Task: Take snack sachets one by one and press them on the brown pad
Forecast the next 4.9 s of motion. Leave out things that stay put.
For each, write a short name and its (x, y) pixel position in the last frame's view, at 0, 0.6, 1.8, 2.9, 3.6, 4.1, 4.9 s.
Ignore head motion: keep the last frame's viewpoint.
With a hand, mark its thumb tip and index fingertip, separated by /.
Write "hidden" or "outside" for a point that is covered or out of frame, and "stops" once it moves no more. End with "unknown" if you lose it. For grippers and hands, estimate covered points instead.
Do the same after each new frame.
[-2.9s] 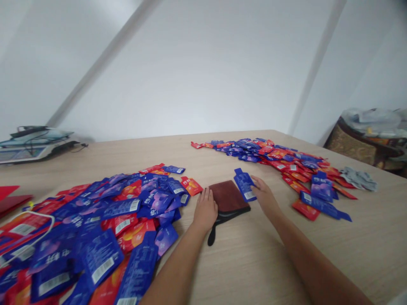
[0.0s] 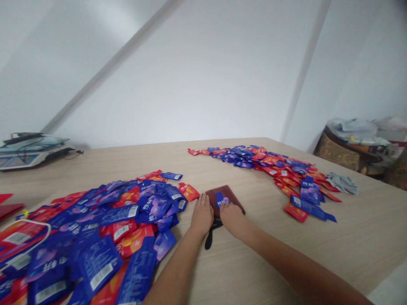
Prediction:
blue snack sachet: (223, 202) (174, 233) stops
red-orange snack sachet: hidden hidden hidden hidden (230, 195) (220, 200) (234, 192)
red snack sachet with barcode: hidden hidden (262, 184) (264, 199) stops
left hand: (210, 208)/(208, 197) (210, 208)/(209, 196) (206, 203)/(207, 195) (193, 188)/(196, 184) (216, 209)/(212, 198) stops
right hand: (225, 211)/(222, 204) (217, 169)/(214, 168) (249, 184)/(240, 174) unknown

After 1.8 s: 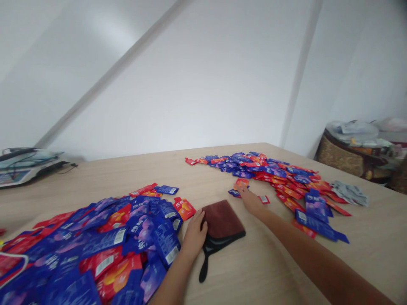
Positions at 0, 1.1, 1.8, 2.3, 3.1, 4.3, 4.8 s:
red-orange snack sachet: hidden hidden (229, 211) (218, 219) (233, 209) (225, 207) (222, 215)
red snack sachet with barcode: (263, 199) (266, 217) stops
left hand: (203, 222)/(204, 212) (188, 207)/(191, 201) (213, 230)/(210, 216) (212, 232)/(209, 216) stops

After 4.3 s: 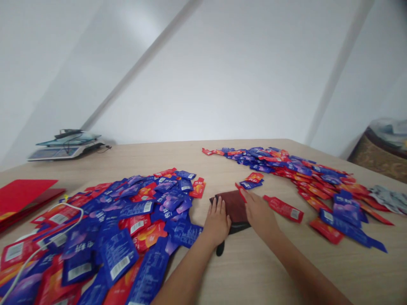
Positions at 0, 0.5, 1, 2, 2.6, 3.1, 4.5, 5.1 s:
red-orange snack sachet: (243, 194) (238, 201) (236, 200) (252, 203) (244, 208) (232, 198) (235, 200) (211, 179)
right hand: (250, 205)/(241, 190) (243, 208)/(240, 198) (243, 207)/(237, 196) (256, 196)/(257, 181) (247, 201)/(247, 187) (233, 200)/(231, 191) (234, 213)/(231, 198) (233, 181)/(232, 175)

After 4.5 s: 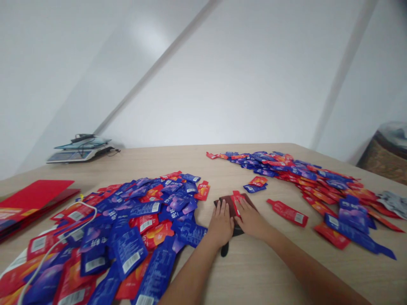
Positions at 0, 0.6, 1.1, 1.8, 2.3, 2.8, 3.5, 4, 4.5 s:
red-orange snack sachet: (238, 202) (215, 181) (209, 186) stops
red-orange snack sachet: (259, 181) (259, 181) (257, 181) (235, 215) (237, 203) (246, 198) (245, 206) (235, 212) (239, 209)
right hand: (236, 215)/(234, 201) (236, 183)/(235, 177) (257, 185)/(255, 185) (234, 203)/(233, 195) (236, 198)/(235, 190) (247, 198)/(242, 183) (244, 205)/(249, 193) (242, 200)/(241, 186) (240, 206)/(243, 193)

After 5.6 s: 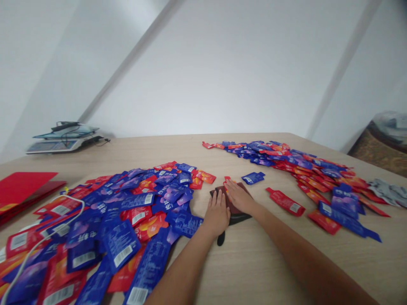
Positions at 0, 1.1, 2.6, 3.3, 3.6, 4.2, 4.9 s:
red-orange snack sachet: (230, 188) (250, 193) (242, 196) hidden hidden hidden hidden
blue snack sachet: (253, 178) (253, 178) (253, 178) (254, 179) (241, 182) (236, 189) (245, 210)
right hand: (229, 194)/(224, 185) (233, 201)/(231, 191) (240, 196)/(235, 190) (253, 189)/(250, 186) (245, 199)/(238, 188) (232, 201)/(230, 190) (249, 198)/(251, 186)

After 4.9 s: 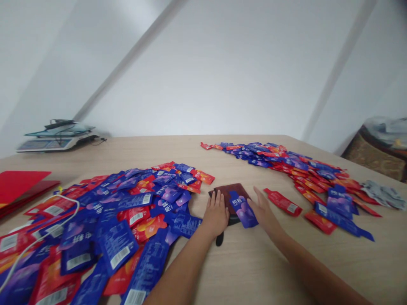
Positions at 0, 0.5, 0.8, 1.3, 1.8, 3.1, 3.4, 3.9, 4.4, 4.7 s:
blue snack sachet: (244, 210) (229, 186) (232, 190) (229, 186) (237, 206) (247, 194) (235, 202) (240, 194) (220, 183) (183, 201)
red snack sachet with barcode: (283, 202) (283, 202) (283, 202) (283, 202) (283, 202) (283, 202) (283, 202) (283, 202) (283, 202) (271, 196)
right hand: (248, 198)/(250, 186) (227, 192)/(226, 182) (231, 209)/(229, 196) (227, 194)/(227, 184) (246, 220)/(235, 206) (252, 197)/(251, 183) (241, 197)/(236, 183) (241, 199)/(239, 189) (238, 178)/(238, 165) (276, 199)/(273, 189)

